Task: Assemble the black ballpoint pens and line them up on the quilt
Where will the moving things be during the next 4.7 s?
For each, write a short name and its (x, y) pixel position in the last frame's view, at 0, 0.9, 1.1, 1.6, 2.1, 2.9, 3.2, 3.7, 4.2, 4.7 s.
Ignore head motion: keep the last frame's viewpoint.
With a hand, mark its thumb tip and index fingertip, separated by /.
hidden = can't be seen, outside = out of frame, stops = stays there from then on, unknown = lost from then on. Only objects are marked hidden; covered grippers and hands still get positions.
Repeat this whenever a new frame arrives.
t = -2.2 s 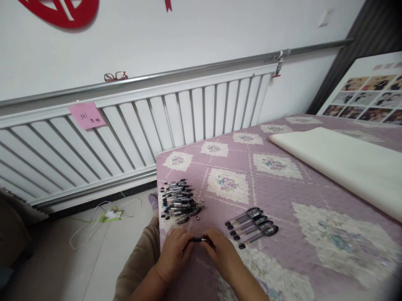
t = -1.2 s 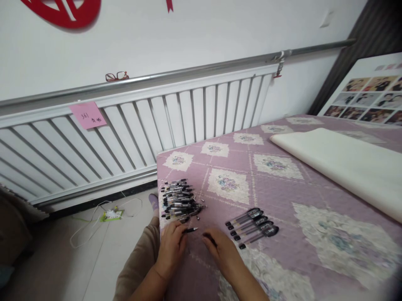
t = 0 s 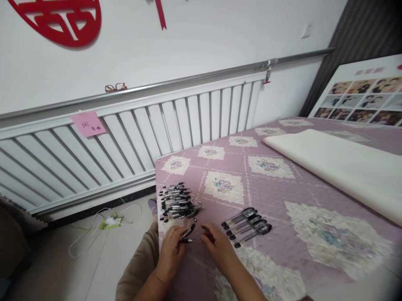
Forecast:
black ballpoint pen with clear barrel: (183, 242) (200, 248) (199, 248) (197, 241) (195, 242) (207, 240) (251, 239) (259, 244) (256, 241) (255, 241)
clear pen cap with black clip: (190, 229) (224, 232) (223, 233) (216, 236) (202, 242) (220, 235) (266, 231) (276, 238) (272, 233) (270, 233)
left hand: (181, 244)/(189, 229) (194, 246)/(198, 247) (197, 249)/(200, 246) (192, 243)/(195, 244) (191, 244)/(195, 244) (191, 252)/(194, 239) (192, 250)/(195, 240) stops
right hand: (203, 235)/(199, 226) (223, 230)/(222, 222) (223, 233)/(222, 222) (216, 235)/(215, 230) (207, 243)/(202, 240) (218, 233)/(216, 226) (268, 226)/(267, 221) (278, 231)/(279, 227) (273, 231)/(273, 226) (271, 231)/(269, 228)

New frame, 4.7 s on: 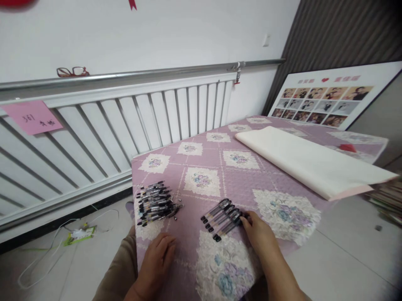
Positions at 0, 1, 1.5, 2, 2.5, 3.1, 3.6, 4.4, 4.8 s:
black ballpoint pen with clear barrel: hidden hidden hidden hidden hidden (155, 219) (153, 220) (164, 229) (163, 233)
left hand: (173, 246)/(177, 240) (172, 242)/(176, 239) (171, 243)/(175, 239) (172, 242)/(176, 238) (170, 241)/(175, 237) (163, 232)/(166, 216) (159, 227)/(160, 214) (167, 229)/(171, 227) (167, 234)/(171, 233)
right hand: (242, 216)/(241, 214) (232, 224)/(230, 225) (227, 226)/(225, 229) (224, 228)/(224, 231) (215, 227)/(213, 226) (185, 247)/(182, 250) (184, 245)/(180, 247) (183, 231)/(180, 225) (181, 223)/(179, 220)

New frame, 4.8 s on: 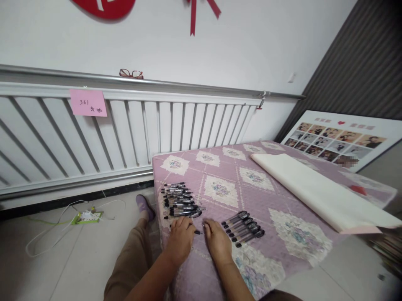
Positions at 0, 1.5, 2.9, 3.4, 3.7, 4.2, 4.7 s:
black ballpoint pen with clear barrel: (192, 230) (191, 236) stops
small silver pen tip: (204, 223) (205, 238) (200, 240) stops
right hand: (208, 224)/(204, 221) (205, 240)/(202, 239) (201, 240)/(199, 245) (201, 242)/(200, 239) (201, 241)/(200, 240) (201, 241)/(201, 245) (201, 242)/(199, 241)

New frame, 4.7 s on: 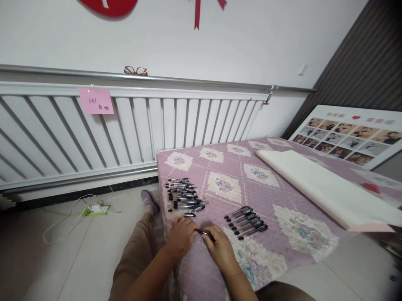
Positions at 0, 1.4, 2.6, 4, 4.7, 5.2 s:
black ballpoint pen with clear barrel: (195, 230) (196, 229) (197, 228) (200, 234) (209, 243) (259, 247)
clear pen cap with black clip: (190, 215) (190, 215) (223, 231) (210, 237) hidden hidden
left hand: (196, 231)/(200, 230) (194, 230)/(196, 229) (194, 229)/(196, 228) (196, 234)/(199, 234) (198, 242)/(200, 235) (195, 238)/(199, 236)
right hand: (204, 234)/(202, 234) (206, 220)/(203, 220) (223, 232)/(221, 228) (212, 239)/(206, 235) (222, 243)/(216, 245) (270, 247)/(262, 239)

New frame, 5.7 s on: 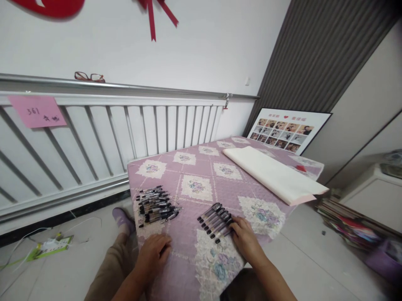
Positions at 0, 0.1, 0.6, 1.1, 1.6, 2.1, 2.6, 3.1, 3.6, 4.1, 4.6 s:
right hand: (235, 230)/(228, 228) (235, 230)/(228, 228) (238, 232)/(238, 221) (235, 231)/(236, 220) (232, 232)/(234, 221) (232, 228)/(235, 219) (214, 230)/(213, 223) (176, 219)/(172, 210) (174, 217)/(172, 211) (173, 217)/(171, 210) (175, 218)/(172, 216)

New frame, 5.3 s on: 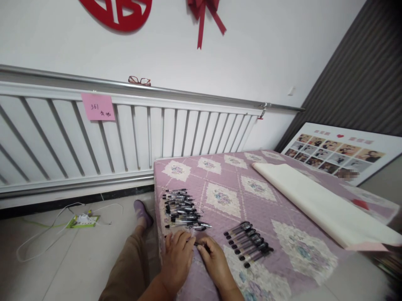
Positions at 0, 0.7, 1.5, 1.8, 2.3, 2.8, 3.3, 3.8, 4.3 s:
black ballpoint pen with clear barrel: (185, 242) (179, 247) stops
small silver pen tip: hidden hidden (190, 227) (193, 228) (207, 245) (203, 251) (201, 251) stops
left hand: (190, 248)/(196, 239) (188, 247)/(193, 242) (188, 248)/(192, 247) (190, 248)/(192, 247) (190, 249)/(193, 247) stops
right hand: (200, 245)/(198, 246) (199, 232)/(196, 226) (192, 230)/(191, 227) (196, 228)/(195, 232) (207, 246)/(205, 244) (204, 251)/(200, 249) (202, 253)/(198, 252) stops

